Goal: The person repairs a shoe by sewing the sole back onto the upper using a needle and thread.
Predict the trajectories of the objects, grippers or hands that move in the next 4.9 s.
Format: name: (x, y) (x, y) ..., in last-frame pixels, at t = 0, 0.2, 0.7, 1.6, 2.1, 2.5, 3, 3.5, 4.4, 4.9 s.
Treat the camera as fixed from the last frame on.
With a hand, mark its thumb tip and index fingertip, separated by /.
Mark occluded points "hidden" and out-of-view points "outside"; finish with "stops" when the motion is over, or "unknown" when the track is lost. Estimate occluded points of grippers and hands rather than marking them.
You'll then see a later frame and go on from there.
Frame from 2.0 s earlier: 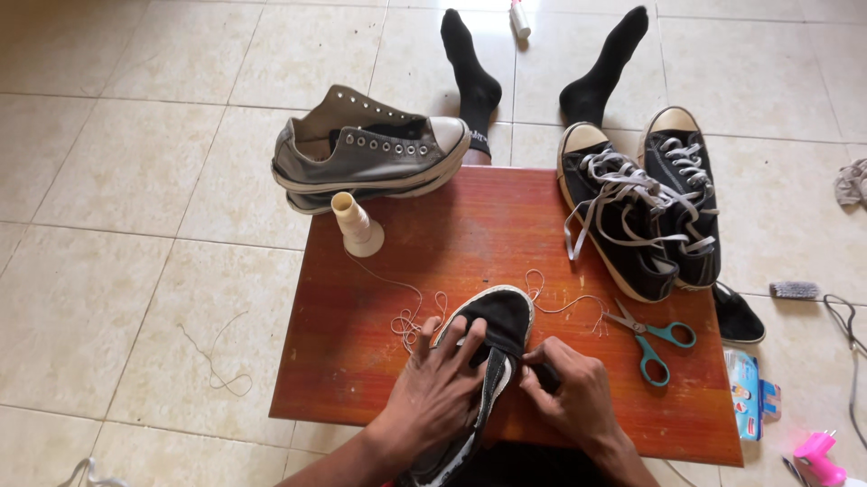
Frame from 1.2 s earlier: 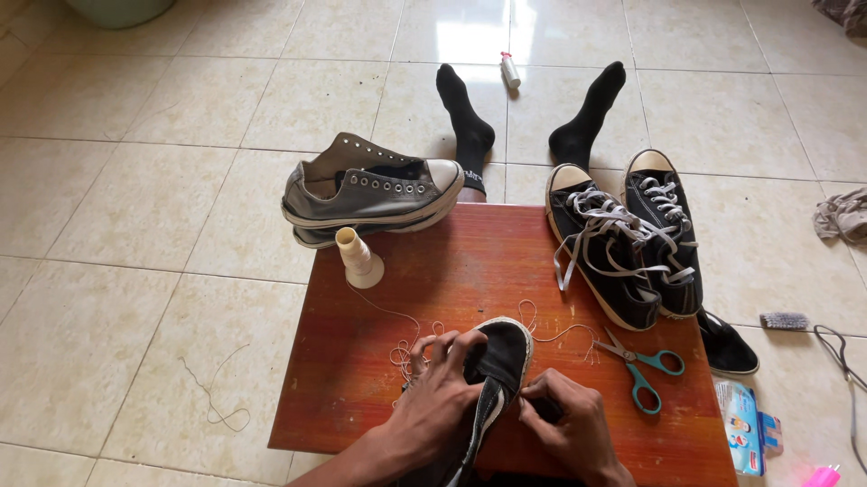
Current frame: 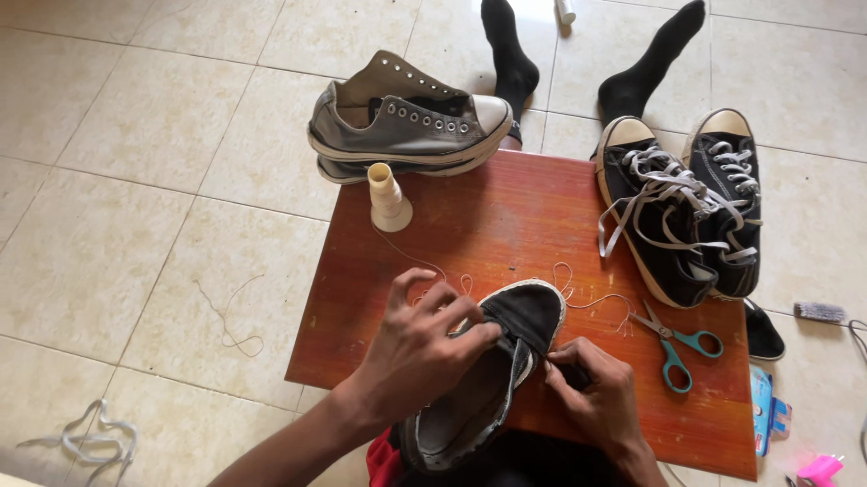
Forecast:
black canvas sneaker with white side stripe: (485, 373) (484, 377) (486, 367) (516, 368) (507, 375) (519, 376) (538, 372) (538, 377) (524, 380) (535, 381)
dark-handled sewing awl: (570, 372) (568, 375) (563, 374) (586, 393) (588, 395) (592, 397) (592, 395) (585, 407) stops
cream sewing thread: (447, 281) (447, 281) (447, 281) (441, 321) (514, 359) (506, 296) (564, 386) (488, 319) (491, 322) (532, 322)
left hand: (487, 322)/(492, 336) (521, 285)/(517, 306) (530, 298)/(544, 254) (486, 395)/(493, 394) (498, 361)/(487, 337) (540, 348)/(493, 316) (522, 357)/(507, 375) (520, 364)/(524, 367) (495, 410)/(500, 410) (534, 404)/(524, 408)
right hand: (547, 364)/(552, 366) (548, 368)/(551, 369) (544, 366)/(554, 369) (566, 382)/(573, 382) (566, 383)/(574, 385) (568, 383)/(576, 385) (570, 384)/(575, 385) (566, 389)/(574, 391) stops

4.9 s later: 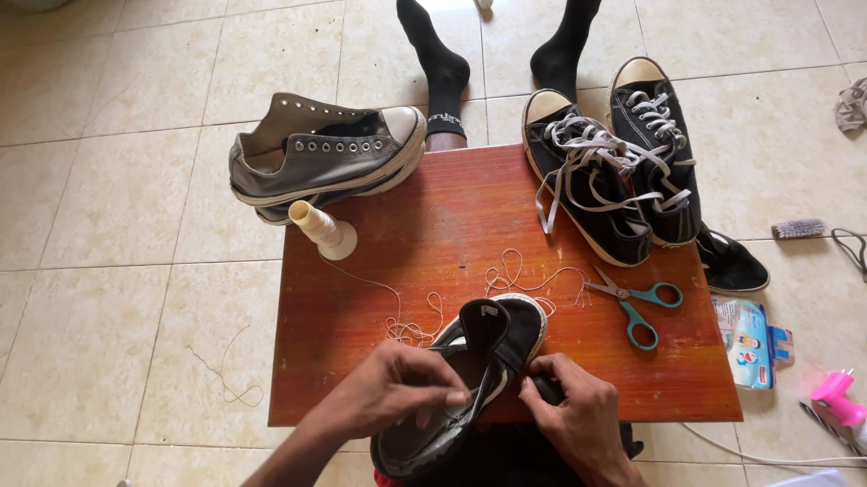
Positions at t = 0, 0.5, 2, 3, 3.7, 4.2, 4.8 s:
black canvas sneaker with white side stripe: (467, 379) (462, 379) (437, 369) (433, 357) (433, 350) (439, 351) (444, 353)
dark-handled sewing awl: (546, 388) (525, 404) (515, 388) (506, 375) (518, 362) (527, 353) (552, 384)
cream sewing thread: (409, 331) (404, 330) (393, 322) (381, 316) (382, 313) (506, 347) (507, 360)
left hand: (467, 402)/(463, 407) (459, 394)/(456, 391) (450, 376)/(460, 371) (432, 360)/(422, 375) (430, 355)/(426, 366) (440, 353)/(439, 365) (444, 362)/(439, 366)
right hand: (526, 380)/(534, 376) (507, 393)/(510, 399) (494, 383)/(505, 385) (484, 356)/(506, 366) (488, 350)/(507, 353) (486, 348)/(542, 358) (510, 403)/(550, 386)

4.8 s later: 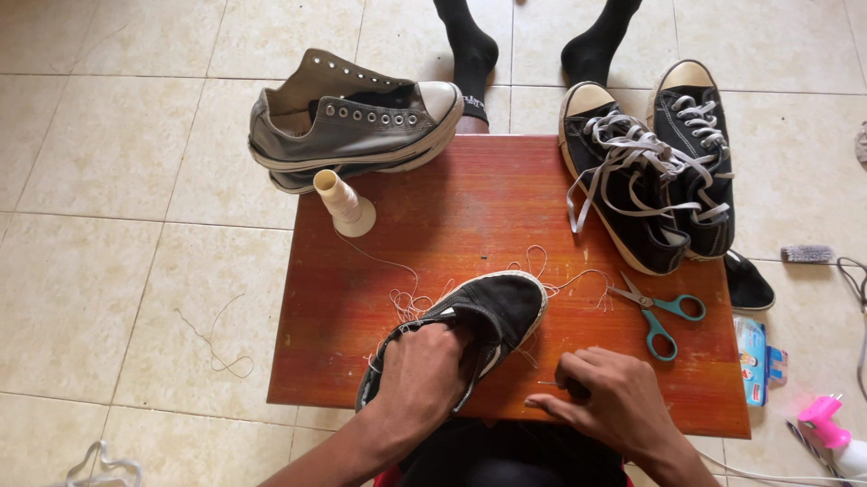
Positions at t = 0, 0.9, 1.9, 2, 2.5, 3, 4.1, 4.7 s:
black canvas sneaker with white side stripe: (463, 345) (458, 344) (457, 345) (461, 342) (443, 335) (443, 314) stops
dark-handled sewing awl: (574, 387) (600, 395) (598, 382) (596, 370) (546, 358) (618, 376) (607, 293) (650, 318)
cream sewing thread: (528, 358) (539, 369) (541, 358) (541, 352) (531, 299) (538, 330) (549, 309) (549, 301)
left hand: (463, 353)/(457, 357) (463, 342)/(463, 342) (471, 332)/(441, 346) (477, 327)/(464, 320) (460, 317)/(467, 306) (433, 320)/(439, 329) (446, 327)/(443, 337) (447, 324)/(443, 336)
right hand: (529, 403)/(572, 389) (570, 391)/(571, 405) (555, 379)/(574, 380) (555, 366)/(571, 367) (508, 349)/(516, 320) (578, 361)/(584, 376) (574, 286)/(578, 268) (611, 295)/(609, 308)

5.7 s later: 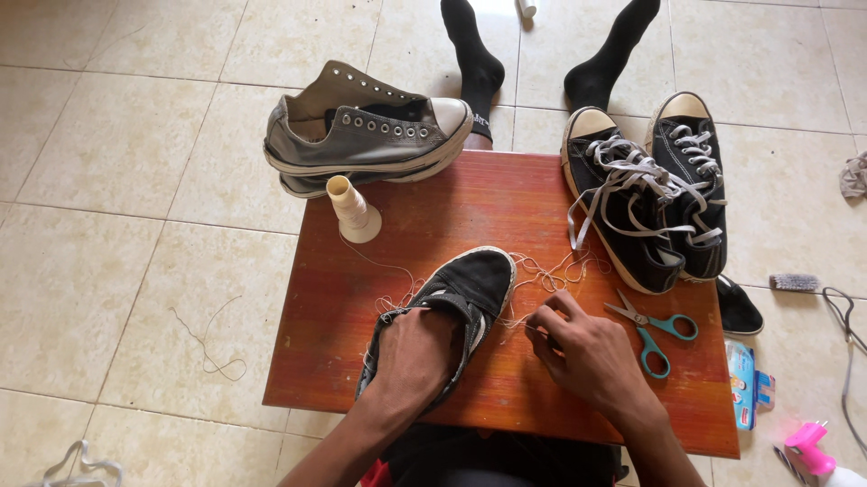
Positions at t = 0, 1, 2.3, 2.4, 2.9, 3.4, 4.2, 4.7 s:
black canvas sneaker with white side stripe: (447, 326) (444, 325) (469, 348) (468, 349) (466, 340) (465, 346) stops
dark-handled sewing awl: (554, 341) (554, 349) (580, 362) (580, 361) (584, 361) (580, 364) (573, 372) (531, 350)
cream sewing thread: (530, 313) (524, 325) (542, 351) (542, 351) (542, 353) (541, 355) (534, 354) (518, 335)
left hand: (447, 336)/(443, 346) (447, 335)/(444, 346) (468, 317)/(423, 339) (461, 319)/(419, 337) (461, 362)/(439, 347) (438, 350)/(429, 353) (458, 367)/(448, 346) (468, 363)/(439, 368)
right hand: (532, 330)/(538, 330) (527, 346)/(545, 343) (550, 347)/(555, 361) (551, 346)/(554, 360) (556, 345)/(560, 361) (551, 350)/(557, 364) (542, 360)/(548, 371) (478, 341)/(503, 304)

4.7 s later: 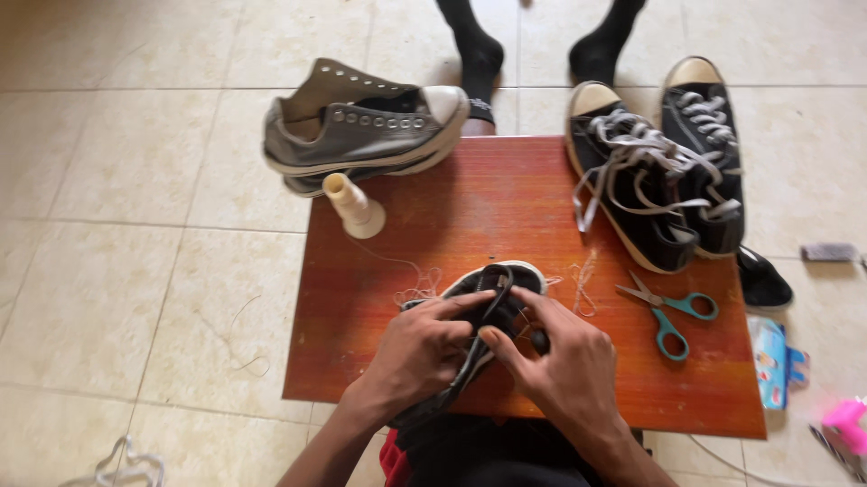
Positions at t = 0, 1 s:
black canvas sneaker with white side stripe: (467, 335) (468, 316)
dark-handled sewing awl: (539, 340) (582, 295)
cream sewing thread: (526, 325) (404, 307)
left hand: (476, 354)/(447, 360) (382, 279)/(381, 290)
right hand: (484, 332)/(510, 294) (555, 281)/(567, 289)

